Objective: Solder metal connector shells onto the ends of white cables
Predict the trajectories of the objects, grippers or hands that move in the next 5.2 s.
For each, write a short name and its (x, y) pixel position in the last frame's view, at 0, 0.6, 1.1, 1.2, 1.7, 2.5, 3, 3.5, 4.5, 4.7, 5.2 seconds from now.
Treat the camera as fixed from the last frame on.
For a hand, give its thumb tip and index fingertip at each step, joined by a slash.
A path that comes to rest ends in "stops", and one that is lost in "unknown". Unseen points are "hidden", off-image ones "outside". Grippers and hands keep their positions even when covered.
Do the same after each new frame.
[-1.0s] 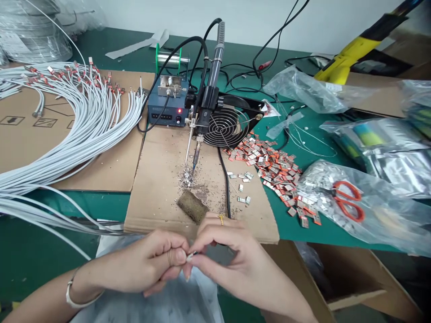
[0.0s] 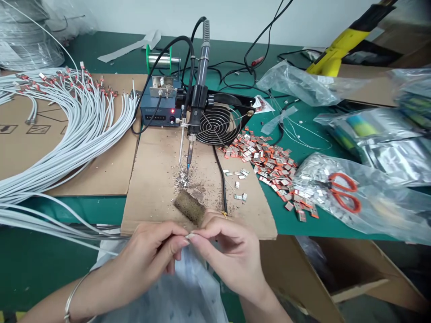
white cable: (188, 237) (188, 235) (186, 232) (183, 230) (159, 210) (141, 205) (142, 207) (142, 206) (141, 204) stops
metal and orange USB connector: hidden hidden hidden hidden (246, 156) (191, 176) stops
left hand: (184, 237)/(186, 252) (186, 233)/(185, 254) (188, 230)/(182, 254) (185, 227)/(177, 247) (162, 212)/(161, 210) (179, 180)/(185, 180) (181, 177)/(186, 183) (182, 175)/(186, 181) (182, 177)/(186, 181) (182, 177)/(185, 182) (184, 174)/(187, 182)
right hand: (190, 233)/(195, 247) (190, 237)/(193, 234) (192, 238)/(192, 246) (203, 233)/(201, 226) (243, 158)/(248, 160) (187, 176)/(191, 175) stops

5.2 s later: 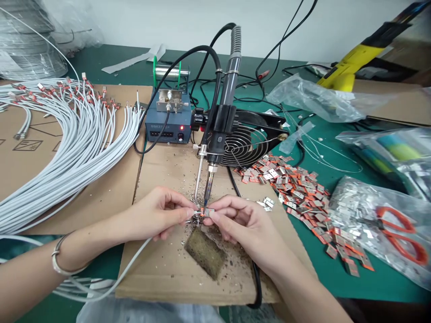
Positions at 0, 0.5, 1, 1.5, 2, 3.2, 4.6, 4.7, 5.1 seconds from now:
left hand: (198, 211)/(201, 218) (198, 212)/(200, 219) (196, 212)/(199, 217) (198, 213)/(198, 220) (197, 215)/(199, 220) (197, 212)/(199, 221) (195, 214)/(191, 227) stops

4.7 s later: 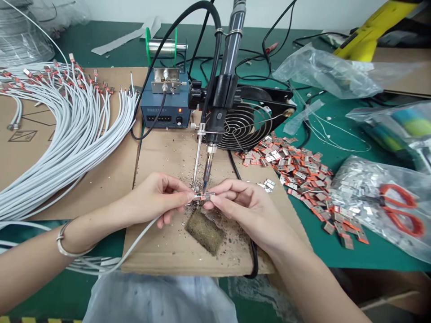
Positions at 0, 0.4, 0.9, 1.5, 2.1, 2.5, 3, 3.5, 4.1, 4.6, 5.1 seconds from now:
white cable: (143, 234) (144, 234) (144, 232) (146, 232) (145, 232) (145, 232) (145, 231) (143, 234) (142, 235) (143, 236) (141, 266)
metal and orange USB connector: (208, 196) (208, 195) (208, 196) (209, 196) (209, 196) (209, 197) (206, 197) (206, 198) (209, 198) (204, 200) (221, 230)
left hand: (195, 196)/(191, 208) (196, 197)/(193, 207) (195, 198)/(191, 209) (196, 197)/(187, 212) (196, 198)/(192, 209) (196, 197)/(190, 209) (194, 198)/(187, 210) (195, 198)/(191, 209) (195, 199)/(194, 209) (193, 198)/(191, 210) (205, 237)/(203, 241)
right hand: (207, 198)/(207, 197) (208, 198)/(209, 196) (209, 198)/(209, 195) (209, 200)/(210, 197) (207, 199)/(209, 197) (208, 199)/(209, 197) (206, 199)/(210, 197) (206, 200)/(208, 197) (207, 200)/(208, 198) (205, 202)/(208, 199) (220, 235)/(223, 230)

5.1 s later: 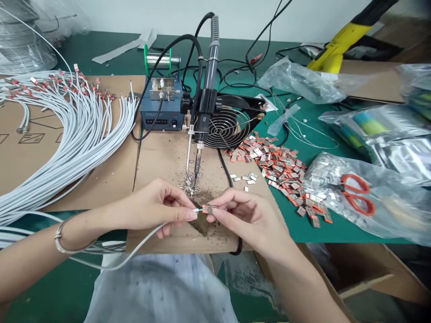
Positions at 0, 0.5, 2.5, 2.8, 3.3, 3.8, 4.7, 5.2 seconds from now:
white cable: (145, 240) (186, 258) hidden hidden hidden hidden hidden hidden
metal and orange USB connector: (209, 209) (227, 255) hidden hidden hidden hidden hidden hidden
white cable: hidden hidden (244, 279) (213, 259) (202, 261) (203, 251) (199, 242) (208, 228)
left hand: (196, 216)/(195, 221) (208, 258)/(211, 264) (263, 297)/(267, 319) (219, 266)/(214, 266) (208, 267)/(203, 269) (206, 255)/(209, 269) (203, 242)/(196, 263) (208, 232)/(201, 244)
right hand: (208, 213)/(210, 209) (227, 252)/(228, 250) unknown

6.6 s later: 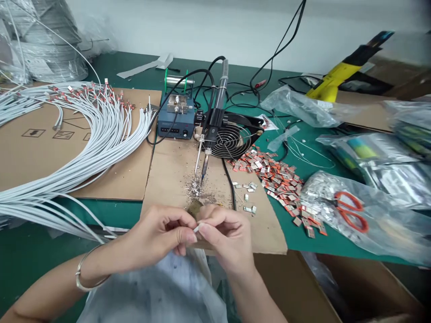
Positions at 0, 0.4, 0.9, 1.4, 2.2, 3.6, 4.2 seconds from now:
white cable: (197, 229) (196, 228) (203, 236) (206, 230) (208, 233) (152, 212) (154, 213)
left hand: (201, 232)/(195, 242) (207, 234)/(195, 246) (198, 234)/(196, 250) (207, 230)/(202, 235) (215, 237)/(200, 245) (194, 187)/(196, 188) (196, 187)/(201, 189)
right hand: (197, 224)/(201, 234) (222, 216)/(220, 218) (204, 233)/(207, 242) (233, 216)/(232, 220) (212, 232)/(211, 240) (203, 185)/(203, 184) (203, 186)/(205, 185)

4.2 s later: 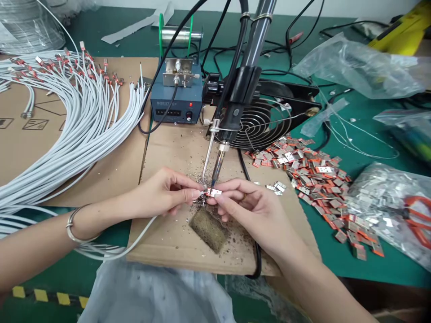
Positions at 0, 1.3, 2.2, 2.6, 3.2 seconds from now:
left hand: (200, 195)/(208, 195) (201, 194)/(206, 197) (203, 194)/(201, 201) stops

